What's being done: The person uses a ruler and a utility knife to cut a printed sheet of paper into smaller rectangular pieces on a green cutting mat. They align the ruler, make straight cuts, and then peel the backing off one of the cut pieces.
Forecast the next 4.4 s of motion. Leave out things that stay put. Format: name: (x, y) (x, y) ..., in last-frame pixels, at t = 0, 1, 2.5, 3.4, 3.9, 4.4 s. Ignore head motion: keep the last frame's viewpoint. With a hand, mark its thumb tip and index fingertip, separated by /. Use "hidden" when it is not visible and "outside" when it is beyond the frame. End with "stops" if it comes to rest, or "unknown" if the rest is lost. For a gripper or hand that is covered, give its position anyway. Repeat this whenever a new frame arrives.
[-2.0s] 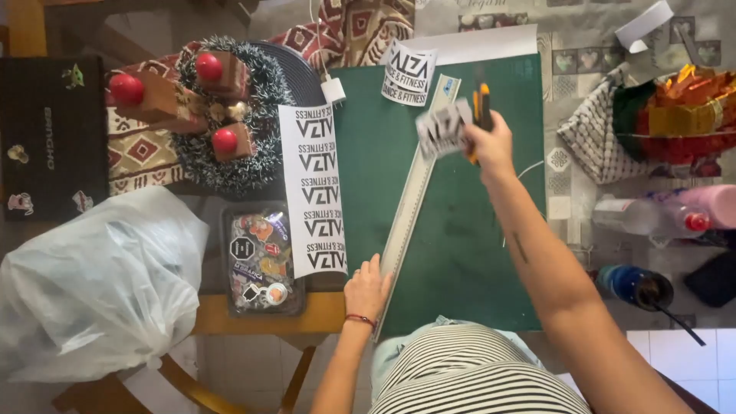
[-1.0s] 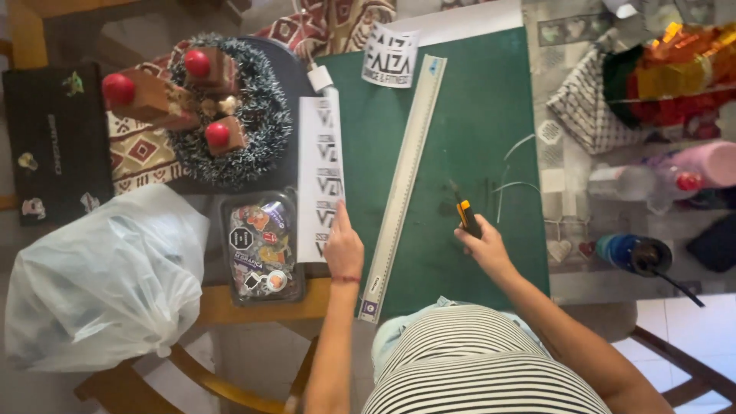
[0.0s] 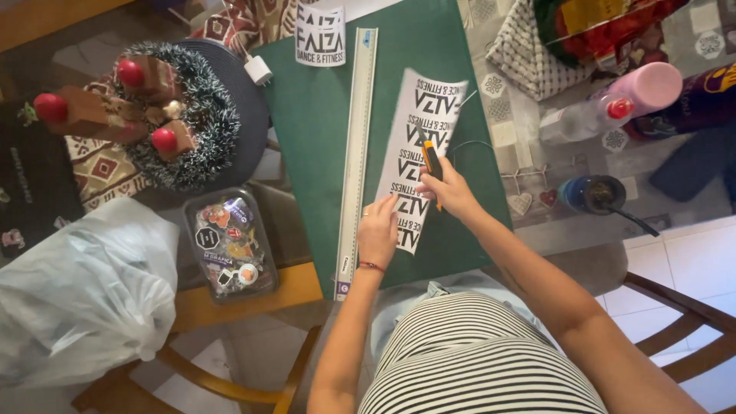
long silver ruler: (355, 163) (339, 184) (421, 140) (412, 135) (409, 131) (411, 138)
orange and black utility knife: (431, 159) (407, 178) (457, 136) (439, 204) (433, 205) (426, 214)
printed sheet of FAIZA logos: (421, 159) (415, 160) (425, 128) (401, 127) stops
left hand: (394, 214)/(397, 196) (346, 260)/(321, 231) (424, 191)/(402, 167) (412, 156)/(399, 128) (400, 150)/(401, 125) (404, 128)/(397, 98)
right hand: (421, 174)/(424, 166) (417, 169)/(411, 166) (454, 154)/(446, 138) (431, 213)/(430, 198) (428, 210)/(430, 199) (418, 230)/(427, 208)

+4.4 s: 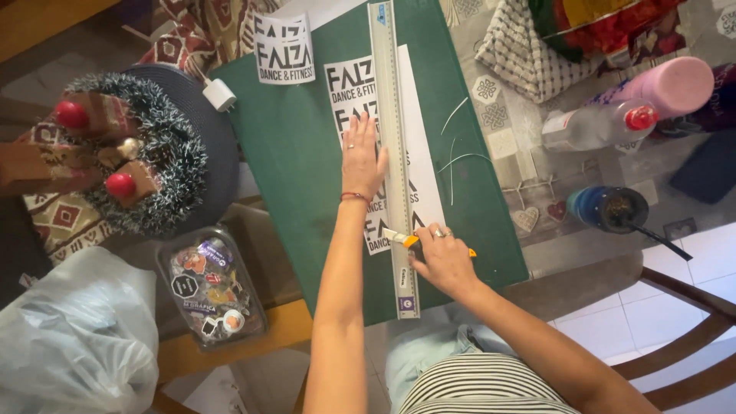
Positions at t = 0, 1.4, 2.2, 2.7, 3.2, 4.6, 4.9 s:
orange and black utility knife: (419, 243) (429, 259) (431, 261) (431, 261) (432, 261) (438, 268) (438, 268)
left hand: (386, 148)/(375, 116) (385, 152)/(382, 122) stops
right hand: (411, 262)/(419, 237) (434, 271)/(431, 226) (438, 272)/(436, 227) (436, 272)/(436, 228) (439, 271)/(436, 228) (444, 280)/(442, 240) (445, 280)/(441, 240)

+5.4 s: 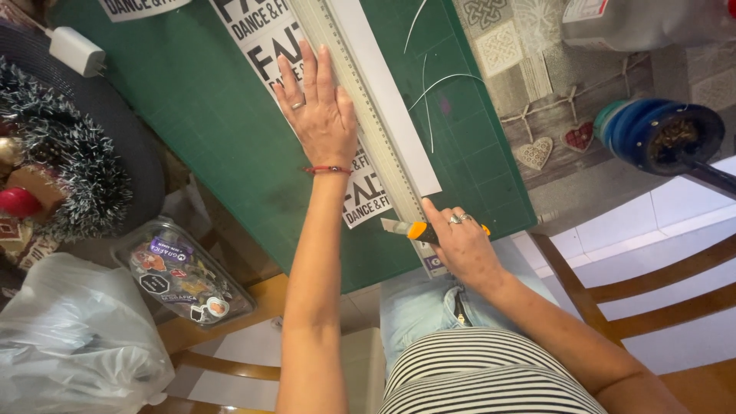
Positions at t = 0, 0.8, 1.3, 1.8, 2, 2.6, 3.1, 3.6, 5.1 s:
long silver ruler: (363, 103) (355, 97) (357, 95) (355, 100) (360, 108) (362, 107) (365, 107) (362, 100) (367, 121)
orange and black utility knife: (425, 232) (424, 231) (425, 230) (418, 139) (352, 19) outside (327, 3) (404, 164) (395, 82)
left hand: (337, 91)/(323, 50) (335, 96)/(322, 50) (338, 80)/(329, 42) (384, 148)/(339, 49) (385, 141)/(343, 44) (387, 152)/(348, 47) (389, 148)/(351, 42) (388, 151)/(345, 42) (386, 146)/(351, 82)
right hand: (437, 244)/(427, 200) (434, 244)/(423, 195) (436, 242)/(423, 194) (420, 175)/(421, 123) (367, 59)/outside (328, 5)/outside (336, 44)/outside (413, 193)/(409, 163) (402, 112)/(405, 97)

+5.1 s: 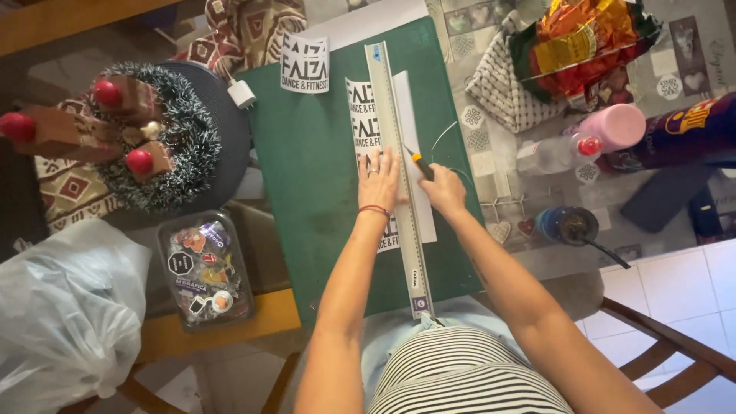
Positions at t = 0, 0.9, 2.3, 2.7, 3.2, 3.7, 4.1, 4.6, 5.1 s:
long silver ruler: (400, 182) (399, 176) (441, 165) (415, 195) (403, 190) stops
orange and black utility knife: (422, 166) (418, 231) (476, 242) (434, 261) (428, 253) stops
printed sheet of FAIZA logos: (373, 163) (372, 164) (354, 172) (361, 166) stops
blank white paper strip: (414, 144) (474, 128) stops
left hand: (407, 202)/(398, 156) (375, 203)/(362, 175) (383, 187)/(386, 159) (387, 161)/(393, 154) (391, 153)/(388, 134) (402, 156)/(405, 136) stops
right hand: (423, 183)/(425, 177) (424, 240)/(428, 234) (471, 250)/(472, 237) (429, 271)/(432, 258) (421, 260)/(431, 248) (422, 275)/(430, 259) (424, 274)/(433, 263) stops

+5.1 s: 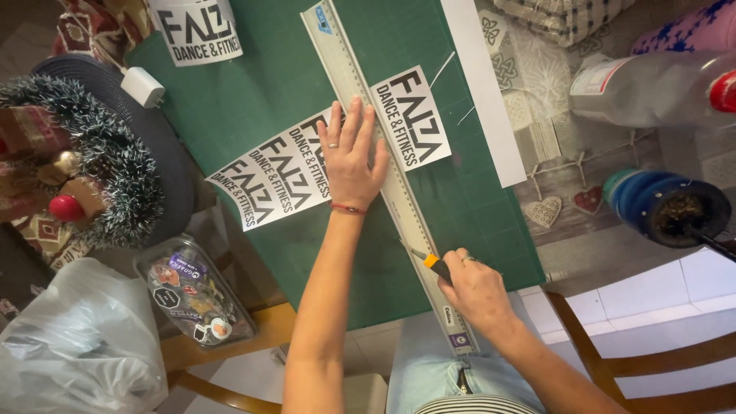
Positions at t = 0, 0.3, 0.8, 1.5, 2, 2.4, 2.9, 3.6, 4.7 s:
orange and black utility knife: (437, 266) (437, 266) (440, 264) (438, 263) (439, 263) (439, 262) (439, 263) (439, 263) (398, 142)
left hand: (381, 140)/(373, 107) (378, 140)/(372, 106) (368, 141)/(372, 107) (368, 142)/(373, 106) (370, 142)/(372, 105) (401, 190)/(370, 109) stops
right hand: (440, 282)/(451, 270) (442, 284)/(450, 271) (438, 276)/(443, 257) (438, 276)/(442, 257) (438, 276)/(442, 257) (438, 275)/(442, 256) (439, 275)/(442, 260) (440, 273)/(446, 261) (406, 171)/(404, 129)

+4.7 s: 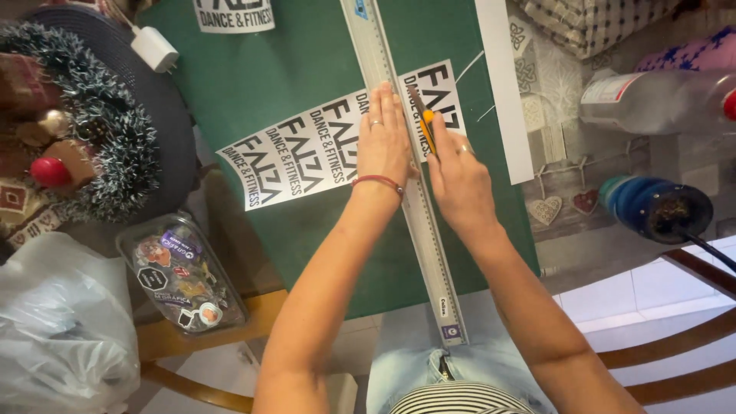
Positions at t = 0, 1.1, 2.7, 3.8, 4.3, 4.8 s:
long silver ruler: (407, 163) (406, 161) (390, 178) (392, 184) (403, 177) (406, 178)
orange and black utility knife: (430, 127) (434, 192) hidden (428, 252) (428, 258) (430, 269)
printed sheet of FAIZA logos: (343, 138) (343, 138) (332, 143) (369, 132) (362, 132) (357, 135)
FAIZA logo label: hidden (437, 112) hidden (231, 18) stops
left hand: (417, 179)/(396, 96) (419, 179)/(398, 97) (352, 153)/(333, 127) (381, 143)/(366, 108) (393, 143)/(396, 111) (397, 142)/(393, 107)
right hand: (433, 156)/(438, 114) (439, 216)/(433, 184) unknown

